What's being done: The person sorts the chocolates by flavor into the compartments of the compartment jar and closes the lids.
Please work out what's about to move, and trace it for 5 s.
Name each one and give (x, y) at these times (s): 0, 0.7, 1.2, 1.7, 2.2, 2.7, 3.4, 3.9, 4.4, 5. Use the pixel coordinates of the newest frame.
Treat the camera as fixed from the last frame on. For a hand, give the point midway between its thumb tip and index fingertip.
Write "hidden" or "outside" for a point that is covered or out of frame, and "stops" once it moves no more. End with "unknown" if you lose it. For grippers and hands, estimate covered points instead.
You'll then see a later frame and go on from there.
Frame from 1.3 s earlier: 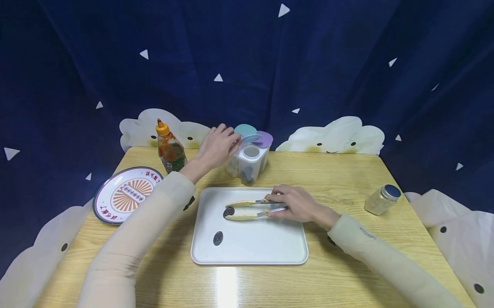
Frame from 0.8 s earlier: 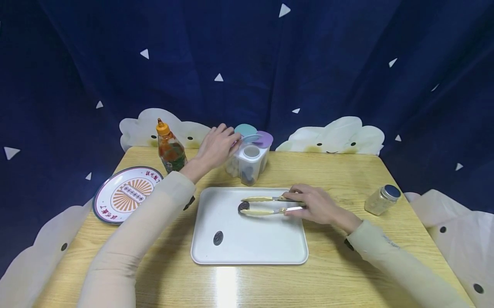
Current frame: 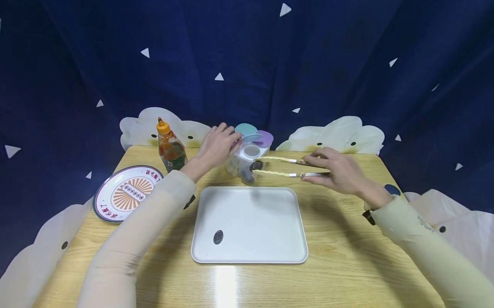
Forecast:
yellow-tipped metal tongs: (292, 168) (286, 151) (289, 163) (273, 204) (255, 228) (249, 230) (260, 228) (283, 205) (291, 175) (287, 154)
dark oval chocolate: (256, 166) (254, 147) hidden hidden hidden hidden hidden hidden hidden hidden
dark oval chocolate: (218, 237) (218, 237) (218, 237) (218, 237) (218, 237) (218, 237) (230, 232) (251, 204) (255, 171) (255, 148)
right hand: (305, 170) (301, 154) (303, 166) (286, 203) (267, 227) (259, 229) (272, 227) (296, 205) (305, 177) (301, 156)

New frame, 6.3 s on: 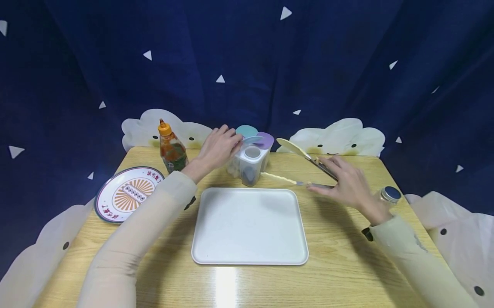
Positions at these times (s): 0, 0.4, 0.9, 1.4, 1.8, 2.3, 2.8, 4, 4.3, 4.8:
yellow-tipped metal tongs: (304, 171) (311, 175) (317, 180) (314, 185) (315, 187) (315, 183) stops
light blue compartment jar lid: (252, 139) (252, 139) (252, 139) (252, 139) (252, 139) (252, 139) (252, 139) (252, 144) (252, 147) (253, 150)
right hand: (315, 174) (323, 180) (327, 184) (324, 186) (325, 187) (321, 180) (294, 155) (262, 144) (263, 150) (261, 154)

